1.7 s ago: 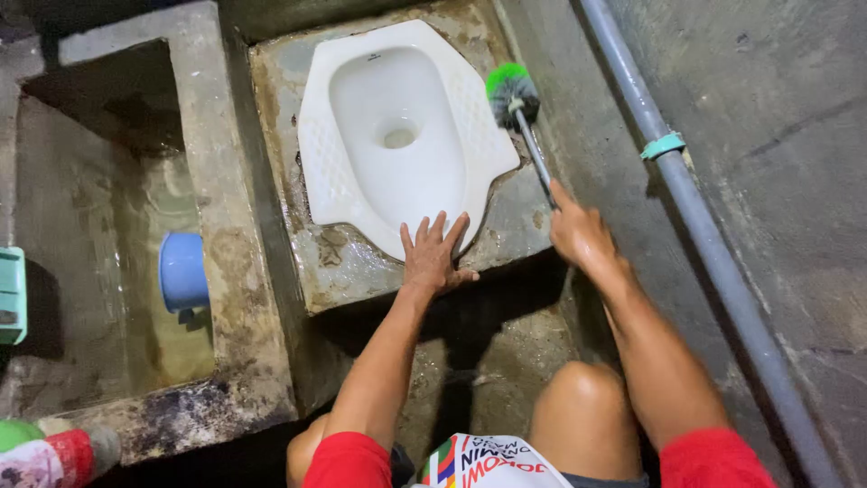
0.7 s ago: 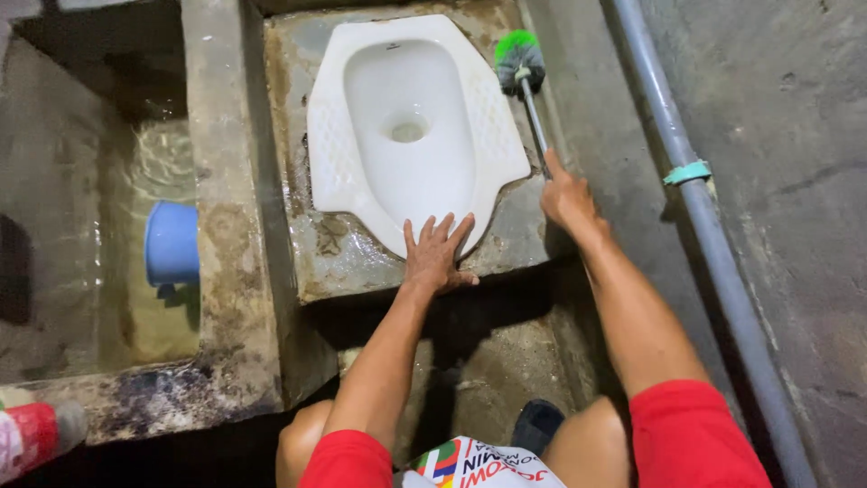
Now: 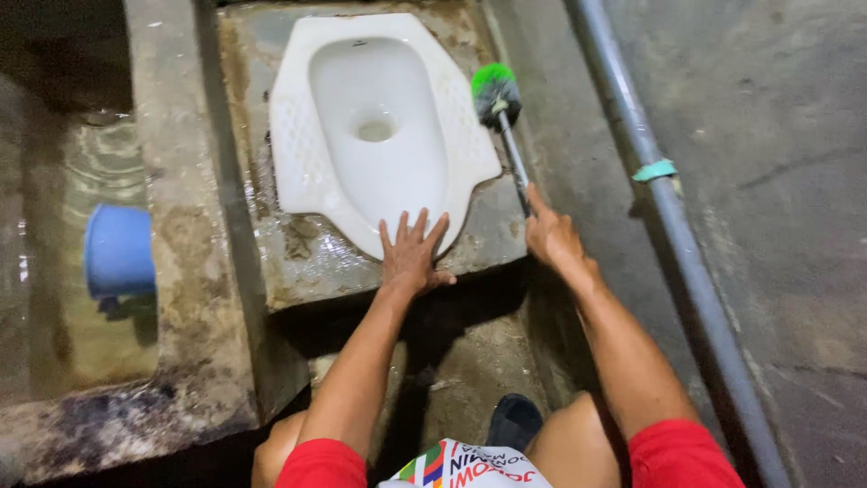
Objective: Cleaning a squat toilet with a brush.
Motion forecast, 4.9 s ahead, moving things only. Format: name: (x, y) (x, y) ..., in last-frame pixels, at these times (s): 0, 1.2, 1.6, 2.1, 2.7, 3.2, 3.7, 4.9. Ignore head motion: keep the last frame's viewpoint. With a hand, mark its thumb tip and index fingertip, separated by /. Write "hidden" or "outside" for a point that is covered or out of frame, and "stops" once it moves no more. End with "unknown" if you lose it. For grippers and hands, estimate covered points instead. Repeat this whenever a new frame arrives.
green and grey toilet brush: (507, 127) (496, 98) (513, 153) (495, 91) (514, 159) (497, 100) (514, 162) (506, 136)
right hand: (531, 219)/(532, 184) (516, 190)/(516, 156) (539, 252)/(542, 212) (518, 183)/(518, 148) (542, 258)/(545, 217) (520, 190)/(521, 158) (543, 263)/(546, 222) (527, 229)/(536, 192)

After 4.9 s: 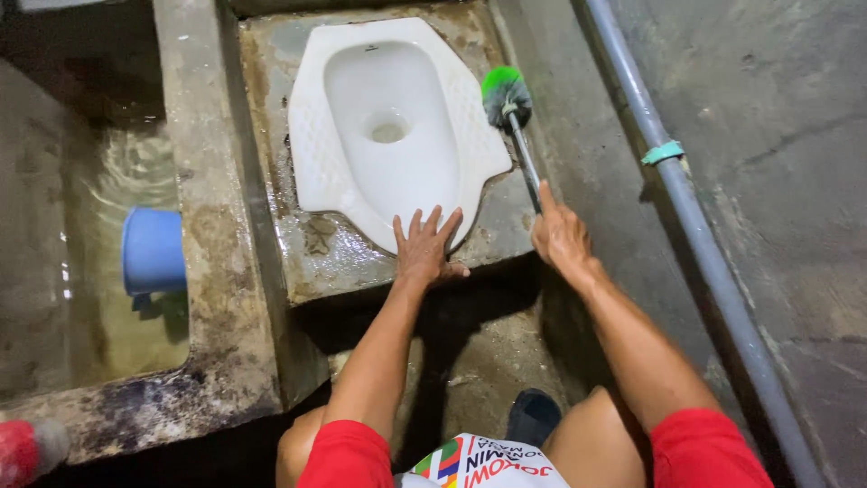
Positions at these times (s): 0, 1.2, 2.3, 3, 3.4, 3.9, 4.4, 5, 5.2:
green and grey toilet brush: (516, 127) (508, 106) (507, 109) (525, 126) (522, 117) (533, 145) (523, 116) (509, 146) (502, 110)
left hand: (466, 280)/(459, 210) (466, 282)/(459, 211) (468, 281)/(461, 211) (475, 278)/(467, 208) (474, 277)/(468, 206) (473, 278)/(466, 208) (473, 278)/(467, 206) (442, 225)/(417, 196) (442, 224)/(415, 196)
right hand: (540, 219)/(548, 182) (528, 194)/(526, 157) (534, 210)/(537, 198) (549, 220)/(549, 180) (544, 209)/(544, 171) (560, 240)/(561, 198) (545, 205)/(549, 171) (545, 235)/(547, 204) (528, 194)/(532, 166)

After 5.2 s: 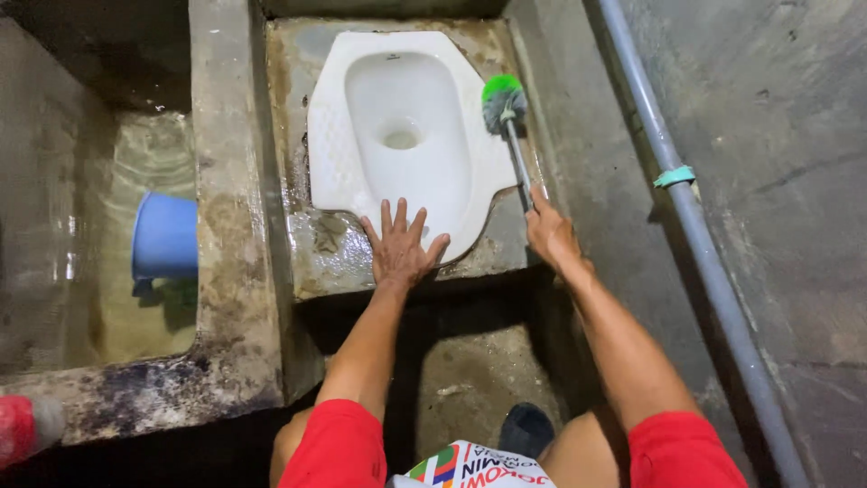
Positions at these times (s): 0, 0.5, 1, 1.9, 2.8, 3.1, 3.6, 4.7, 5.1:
green and grey toilet brush: (511, 131) (527, 182) (505, 114) (507, 123) (509, 121) (507, 150) (512, 153) (497, 121) (512, 169)
right hand: (531, 213)/(536, 187) (554, 273)/(558, 236) (524, 197)/(530, 168) (526, 211)/(531, 180) (528, 211)/(533, 180) (532, 243)/(534, 210) (535, 241)/(538, 208) (519, 212)/(522, 180) (540, 264)/(542, 227)

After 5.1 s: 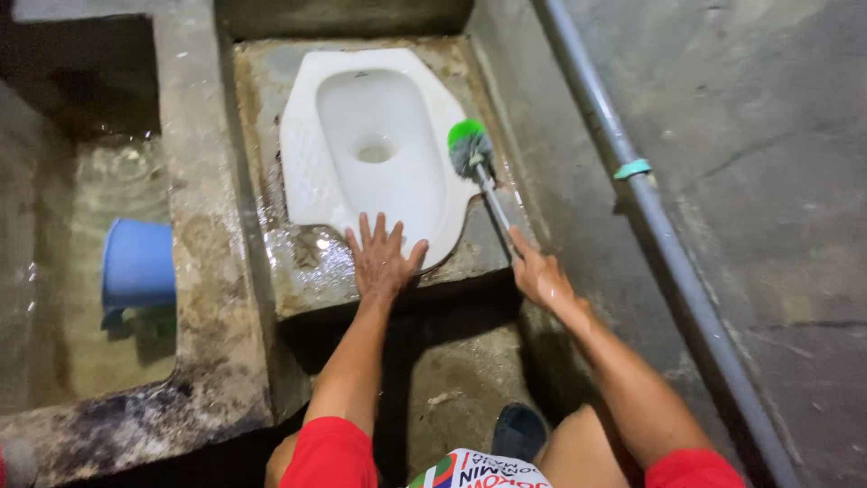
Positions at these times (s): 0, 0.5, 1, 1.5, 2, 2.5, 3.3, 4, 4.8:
green and grey toilet brush: (482, 174) (473, 153) (483, 182) (476, 156) (489, 196) (475, 152) (486, 181) (479, 188) (469, 168)
right hand: (516, 262)/(515, 227) (504, 235)/(503, 205) (520, 270)/(517, 234) (505, 238)/(506, 207) (525, 284)/(522, 245) (501, 236)/(502, 204) (517, 269)/(515, 232) (517, 277)/(514, 238) (504, 254)/(503, 217)

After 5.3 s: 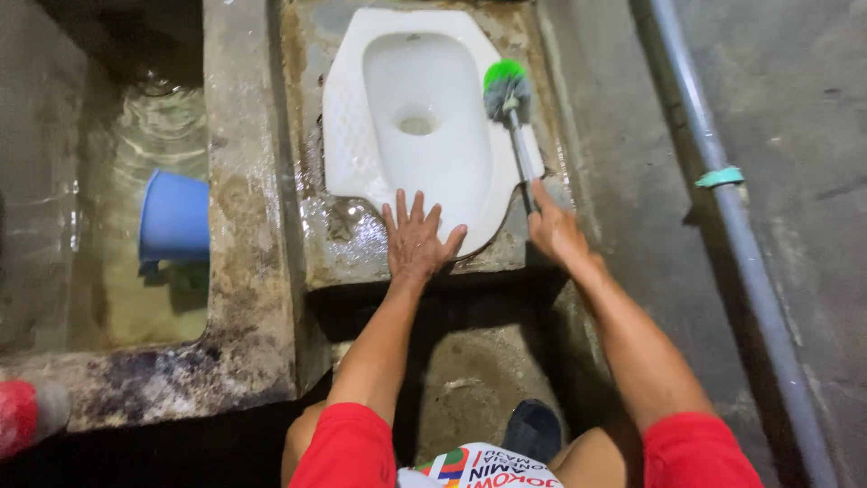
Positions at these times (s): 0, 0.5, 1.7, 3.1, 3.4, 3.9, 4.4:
green and grey toilet brush: (515, 121) (526, 161) (532, 165) (518, 111) (527, 157) (523, 131) (518, 153)
right hand: (536, 214)/(539, 177) (551, 262)/(554, 220) (555, 267)/(559, 226) (531, 215)/(536, 174) (550, 261)/(555, 218) (539, 231)/(543, 191) (543, 256)/(547, 213)

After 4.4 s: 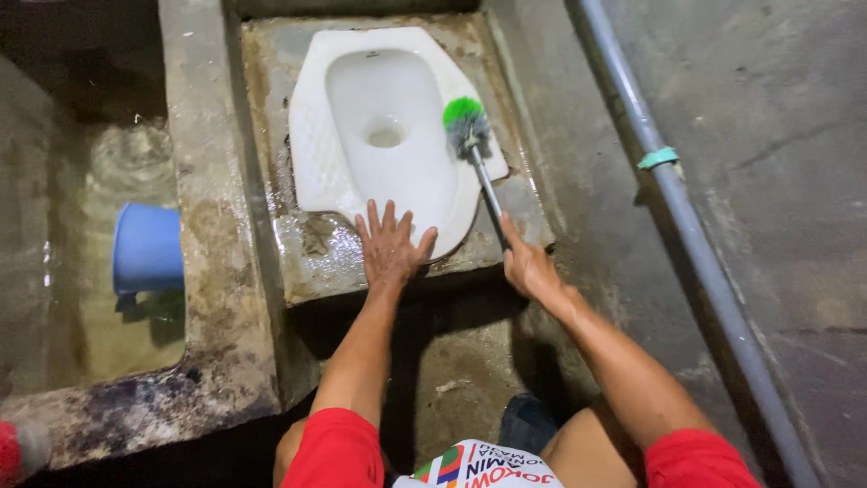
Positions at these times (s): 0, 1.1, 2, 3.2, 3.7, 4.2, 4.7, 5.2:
green and grey toilet brush: (477, 157) (457, 204) (388, 154) (387, 174) (390, 183) (380, 165) (382, 174) (375, 160)
left hand: (434, 229)/(408, 212) (403, 231)/(375, 198) (376, 238)/(340, 208) (378, 239)/(342, 209) (378, 240)/(343, 210) (376, 237)/(340, 206) stops
right hand: (512, 253)/(511, 212) (499, 278)/(499, 244) (419, 221)/(413, 187) (432, 255)/(424, 214) (440, 266)/(428, 224) (425, 244)/(418, 204) (440, 258)/(428, 218) (420, 241)/(414, 200)

